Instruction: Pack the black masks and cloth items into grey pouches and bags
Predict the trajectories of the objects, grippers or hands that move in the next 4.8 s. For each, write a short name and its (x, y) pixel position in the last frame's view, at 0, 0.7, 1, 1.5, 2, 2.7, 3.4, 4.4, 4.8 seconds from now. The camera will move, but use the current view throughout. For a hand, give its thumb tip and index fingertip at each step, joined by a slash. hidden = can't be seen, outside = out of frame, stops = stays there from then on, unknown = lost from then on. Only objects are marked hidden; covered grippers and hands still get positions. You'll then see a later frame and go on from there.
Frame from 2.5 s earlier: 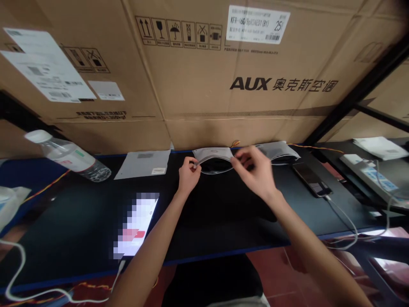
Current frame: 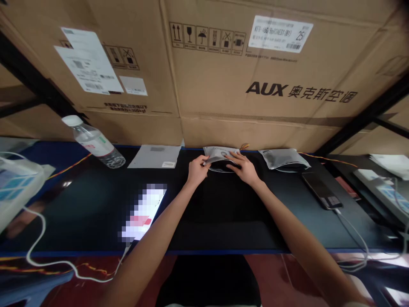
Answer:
grey zip pouch with black contents: (222, 158) (229, 158) (229, 159) (228, 160) (228, 159) (229, 160) (229, 160) (291, 154) (295, 153)
left hand: (211, 164)/(211, 159) (218, 166)/(217, 161) (217, 169)/(217, 161) (216, 170)/(211, 158) (220, 165)/(214, 162) (214, 165)/(213, 163) (215, 164)/(213, 164) (217, 167)/(217, 166) (207, 161)/(209, 161)
right hand: (229, 165)/(226, 156) (222, 171)/(218, 164) (220, 172)/(216, 167) (222, 178)/(220, 157) (222, 177)/(221, 156) (260, 157)/(257, 158) (251, 156)/(257, 165) (305, 151)/(314, 151) (278, 147)/(277, 139)

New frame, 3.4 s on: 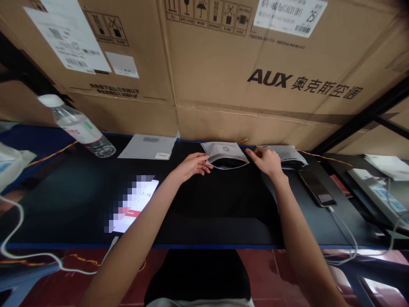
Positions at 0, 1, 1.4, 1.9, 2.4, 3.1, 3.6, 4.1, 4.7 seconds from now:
grey zip pouch with black contents: (226, 154) (288, 151) (292, 149) stops
black cloth: (222, 190) (222, 190) (222, 190) (222, 190) (222, 190) (222, 190) (228, 182) (227, 180) (230, 179)
left hand: (210, 157)/(208, 158) (212, 161)/(212, 159) (202, 153)/(204, 154) (196, 164)/(207, 157) (216, 162)/(222, 157) (219, 169)/(218, 157) (202, 153)/(198, 151) (204, 152)/(204, 148) (213, 153)/(211, 147)
right hand: (248, 151)/(254, 160) (303, 148)/(312, 149) (277, 142)/(277, 134) (226, 168)/(227, 155) (227, 169)/(223, 159) (238, 169)/(240, 162) (245, 157)/(251, 159) (249, 155)/(252, 156) (255, 148)/(254, 150)

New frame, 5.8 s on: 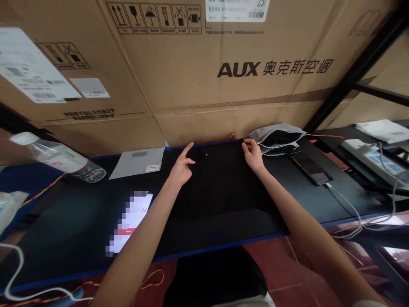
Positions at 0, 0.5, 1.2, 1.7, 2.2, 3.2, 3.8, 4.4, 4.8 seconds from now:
left hand: (194, 164)/(193, 142) (201, 157)/(197, 147) (202, 164)/(198, 150) (196, 155)/(196, 152) (209, 170)/(205, 156) (195, 159)/(199, 153) stops
right hand: (242, 144)/(242, 143) (240, 145)/(242, 139) (211, 165)/(210, 162) (217, 163)/(213, 156) (233, 159)/(231, 149) (243, 149)/(243, 141) (240, 145)/(244, 138) (237, 149)/(241, 145) (236, 146)/(242, 140)

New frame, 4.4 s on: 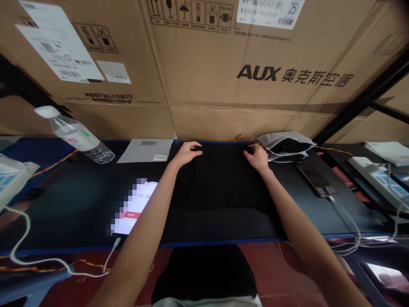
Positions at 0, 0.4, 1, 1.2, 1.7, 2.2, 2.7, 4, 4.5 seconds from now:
black cloth: (223, 176) (223, 175) (223, 175) (224, 176) (224, 176) (226, 183) (223, 186) (227, 182) (226, 176)
left hand: (203, 153)/(203, 148) (201, 153)/(204, 149) (202, 154)/(204, 150) (202, 154)/(204, 149) (200, 154)/(203, 151) (197, 160)/(202, 161) (198, 165)/(201, 169) (201, 190)/(205, 188) (202, 171)/(201, 172)
right hand: (244, 151)/(248, 147) (244, 147)/(249, 142) (245, 147)/(248, 141) (247, 148)/(248, 140) (253, 148)/(247, 144) (256, 159)/(249, 160) (245, 161)/(244, 161) (261, 188)/(254, 185) (255, 171)/(252, 168)

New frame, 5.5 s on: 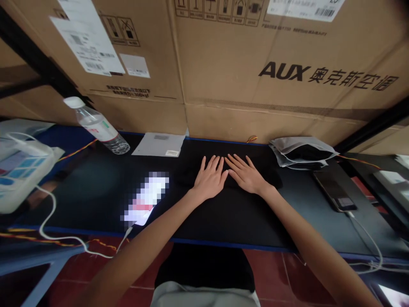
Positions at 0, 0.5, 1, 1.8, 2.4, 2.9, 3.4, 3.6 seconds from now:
left hand: (227, 172)/(224, 159) (225, 172)/(222, 162) (231, 171)/(231, 160) (228, 173)/(232, 171) (214, 172)/(217, 169) (193, 171)/(187, 177) (195, 168)/(192, 158) (202, 168)/(200, 154)
right hand: (230, 173)/(224, 160) (259, 171)/(254, 159) (238, 164)/(233, 155) (259, 161)/(245, 152) (228, 177)/(221, 163) (229, 182)/(209, 171) (208, 179)/(204, 166) (210, 177)/(204, 166)

